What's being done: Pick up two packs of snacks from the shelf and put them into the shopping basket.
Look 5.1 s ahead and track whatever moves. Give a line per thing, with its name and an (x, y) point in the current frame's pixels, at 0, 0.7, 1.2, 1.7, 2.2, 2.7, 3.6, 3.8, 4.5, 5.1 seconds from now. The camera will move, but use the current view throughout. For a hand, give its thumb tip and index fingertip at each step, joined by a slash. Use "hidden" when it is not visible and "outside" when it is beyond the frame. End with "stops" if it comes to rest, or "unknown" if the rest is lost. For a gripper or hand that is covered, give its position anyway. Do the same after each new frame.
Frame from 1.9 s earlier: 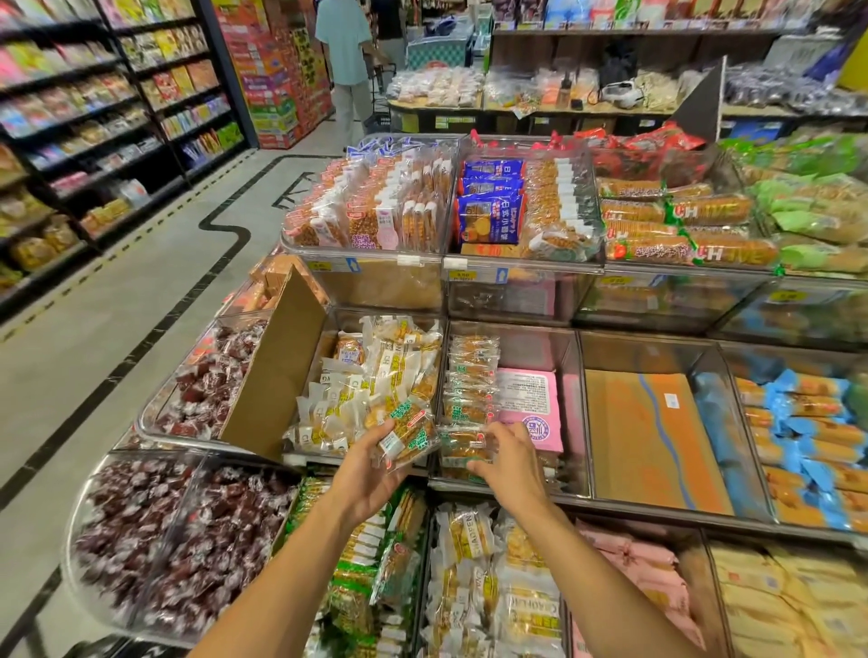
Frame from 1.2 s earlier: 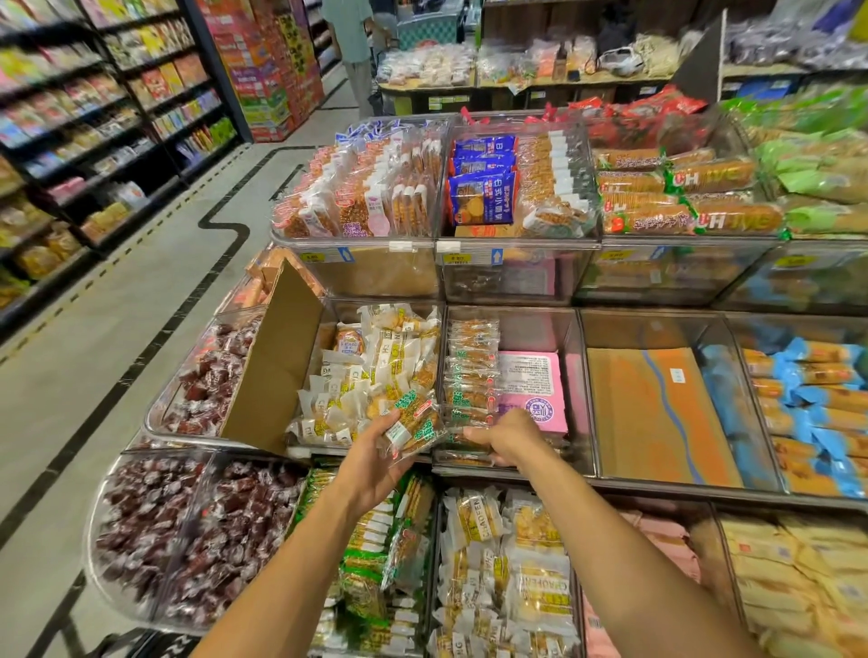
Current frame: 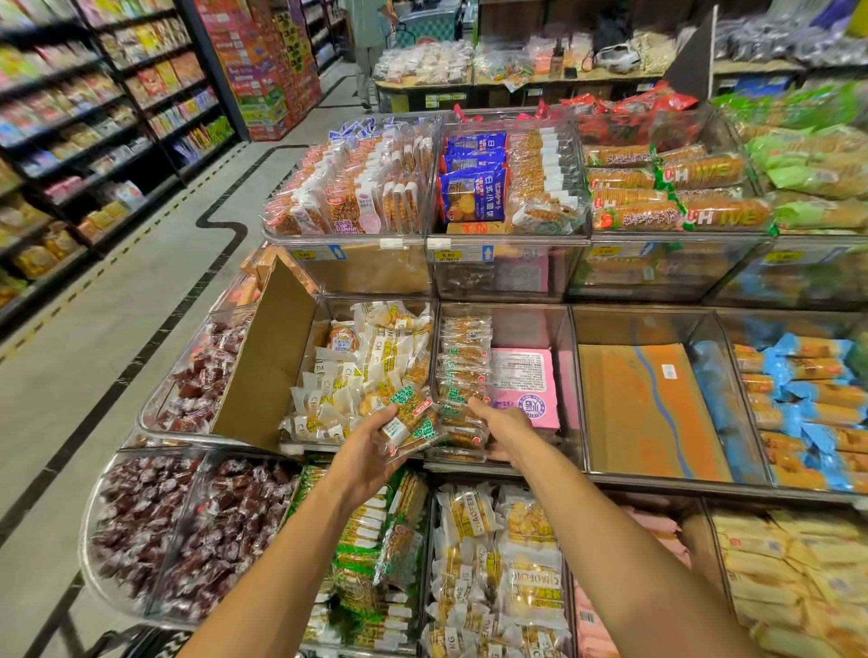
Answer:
clear snack pack with green label: (410, 422) (451, 374) (471, 391) (412, 375) (408, 392) (415, 394) (462, 389) (483, 390) (485, 402) (466, 414)
left hand: (401, 410)/(411, 411) (442, 385)/(439, 357) (456, 394)/(466, 383) (399, 374)/(397, 377) (396, 398)/(400, 392) (401, 398)/(408, 392) (448, 391)/(446, 382) (446, 408)/(448, 404) (457, 434)/(447, 434) (442, 404)/(441, 411)
right hand: (461, 401)/(485, 416) (498, 372)/(477, 409) (491, 380)/(488, 395) (496, 411)/(493, 418) (466, 393)/(485, 414) (465, 405)/(484, 423) (469, 401)/(472, 387) (501, 397)/(503, 386) (506, 410)/(508, 399) (481, 421)/(480, 404)

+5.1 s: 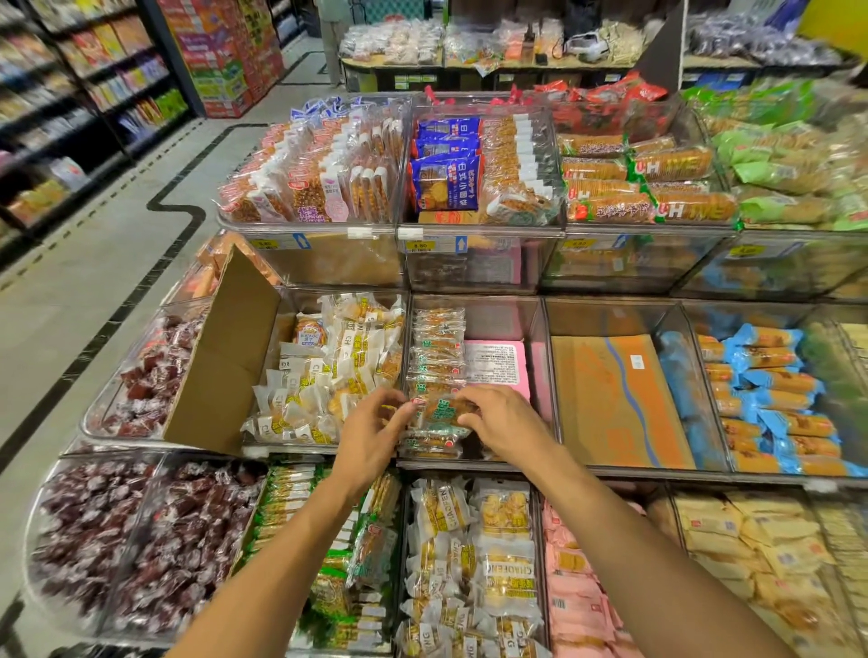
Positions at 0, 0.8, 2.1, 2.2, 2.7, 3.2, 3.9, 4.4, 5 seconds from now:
clear snack pack with green label: (439, 411) (431, 411) (509, 323) (510, 327) (513, 329) (515, 330) (530, 329) (530, 329) hidden
left hand: (414, 402)/(414, 409) (423, 401)/(419, 412) (491, 329)/(491, 328) (497, 334)/(492, 330) (507, 330)/(493, 339) (510, 325)/(486, 329) (537, 306)/(522, 289) (823, 387)/(792, 352) outside
right hand: (455, 418)/(454, 399) (439, 423)/(441, 409) (537, 393)/(563, 379) (532, 391)/(564, 379) (529, 390)/(565, 383) (530, 390)/(565, 384) (598, 333)/(618, 324) outside outside

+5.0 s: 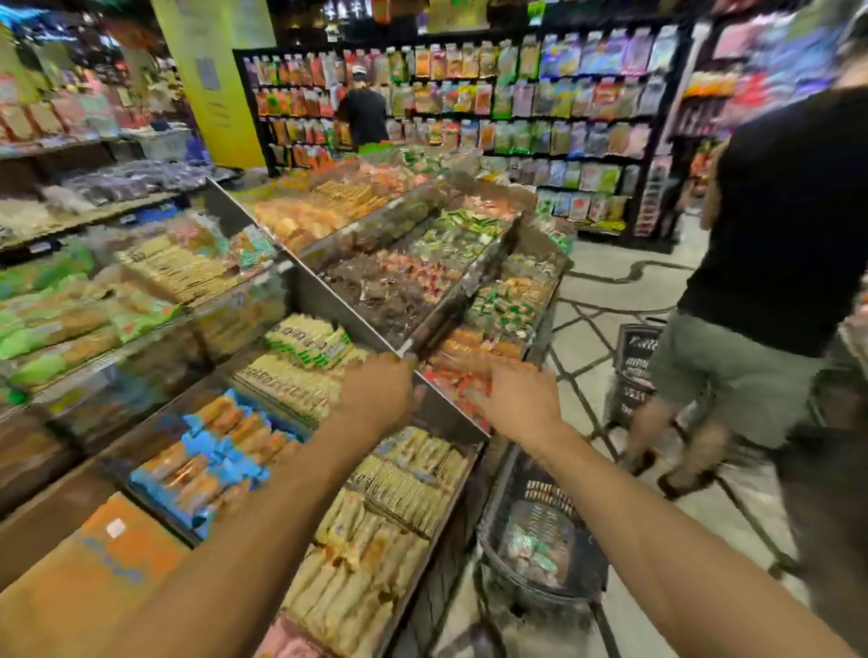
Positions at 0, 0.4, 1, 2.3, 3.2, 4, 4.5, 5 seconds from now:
clear snack pack with green label: hidden hidden (566, 481) (515, 571) (509, 579) (521, 533) (567, 462) (571, 390)
clear snack pack with green label: hidden hidden (586, 491) (541, 578) (537, 585) (560, 534) (623, 458) (639, 381)
left hand: (424, 386)/(406, 368) (525, 382)/(508, 369) (576, 435)/(564, 427) (523, 559)/(513, 559) (514, 568)/(507, 562) (526, 524)/(520, 522) (575, 452)/(569, 456) (578, 385)/(574, 390)
right hand: (459, 383)/(476, 364) (560, 395)/(584, 394) (597, 465)/(605, 464) (541, 573)/(563, 581) (542, 583)/(557, 586) (562, 531)/(568, 531) (628, 461)/(626, 461) (638, 376)/(631, 390)

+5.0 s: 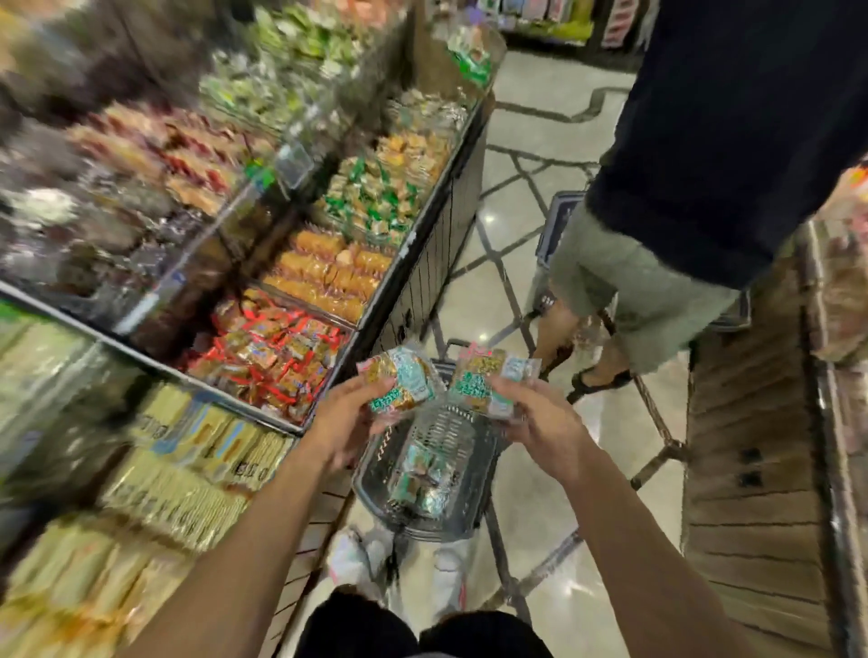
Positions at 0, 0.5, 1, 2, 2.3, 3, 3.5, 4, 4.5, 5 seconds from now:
clear snack pack with green label: (399, 380) (92, 488) outside outside outside outside outside outside outside outside
clear snack pack with green label: (490, 380) (213, 427) outside outside outside outside outside outside outside outside
left hand: (396, 387)/(400, 384) (60, 517)/(85, 502) outside outside outside outside outside outside outside outside
right hand: (484, 380)/(487, 380) (212, 431)/(224, 410) outside outside outside outside outside outside outside outside

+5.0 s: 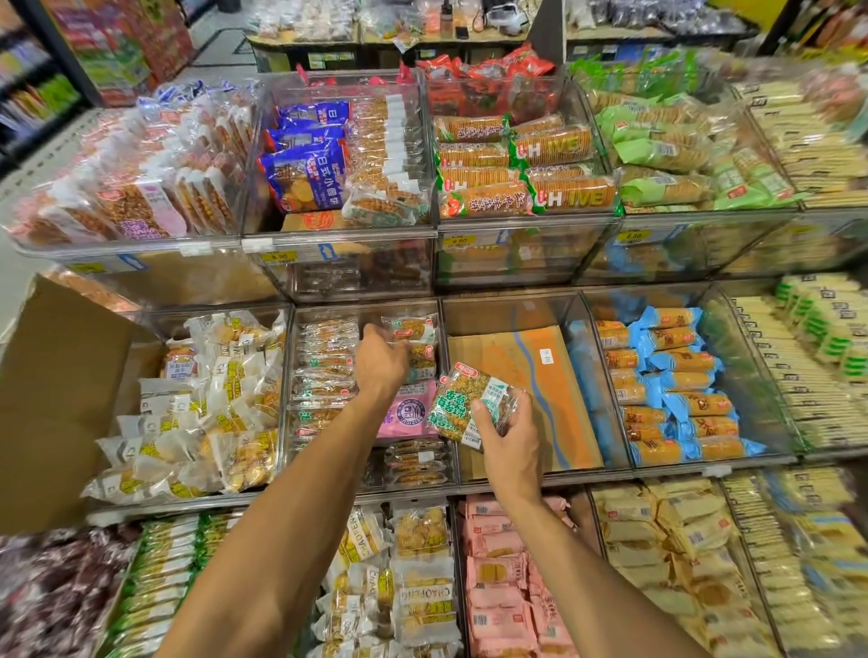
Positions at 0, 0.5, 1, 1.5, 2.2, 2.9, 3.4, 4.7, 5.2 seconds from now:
clear snack pack with green label: (471, 406) (471, 406) (470, 405) (472, 405) (431, 392) (422, 377) (419, 368) hidden (501, 475)
left hand: (403, 341)/(388, 337) (409, 337)/(402, 325) (395, 331)/(386, 342) (396, 327)/(368, 323) (412, 379)/(406, 379) (409, 369)/(388, 344) (408, 352)/(377, 366) (486, 358)/(454, 312) outside
right hand: (482, 402)/(511, 388) (478, 401)/(508, 389) (478, 400)/(512, 387) (478, 400)/(506, 388) (491, 402)/(492, 389) (475, 414)/(478, 420) (476, 418)/(477, 424) (551, 375)/(568, 353) outside

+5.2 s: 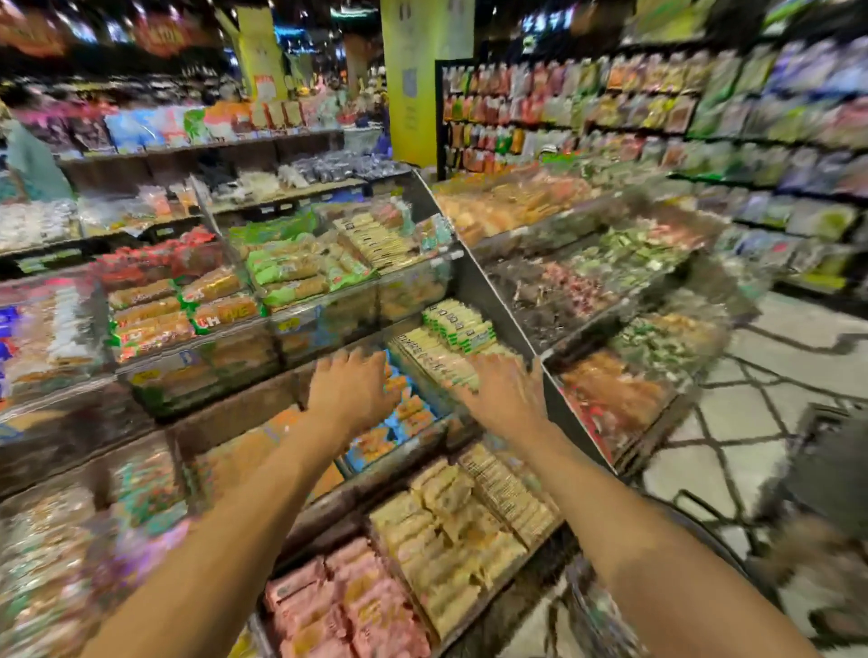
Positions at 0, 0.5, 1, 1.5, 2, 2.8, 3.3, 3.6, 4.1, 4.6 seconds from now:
clear snack pack with green label: hidden (604, 624) (604, 624) (604, 624) (604, 624) (608, 621) (593, 636) (594, 637) (594, 635) (615, 610)
clear snack pack with green label: hidden (635, 651) (635, 651) (635, 651) (635, 651) (633, 638) outside outside outside (648, 639)
left hand: (401, 386)/(379, 362) (640, 422)/(621, 388) (728, 448)/(718, 423) (726, 485)/(717, 464) (682, 549)/(671, 530) (610, 609)/(602, 599) (603, 626)/(589, 621) (602, 629)/(587, 619) (602, 632)/(596, 623) (621, 607)/(613, 602)
right hand: (455, 384)/(472, 360) (694, 444)/(719, 429) (782, 486)/(811, 495) (764, 524)/(778, 538) (719, 570)/(731, 581) (639, 633)/(647, 646) (626, 657)/outside (622, 653)/outside (617, 645)/outside (647, 627)/(659, 639)

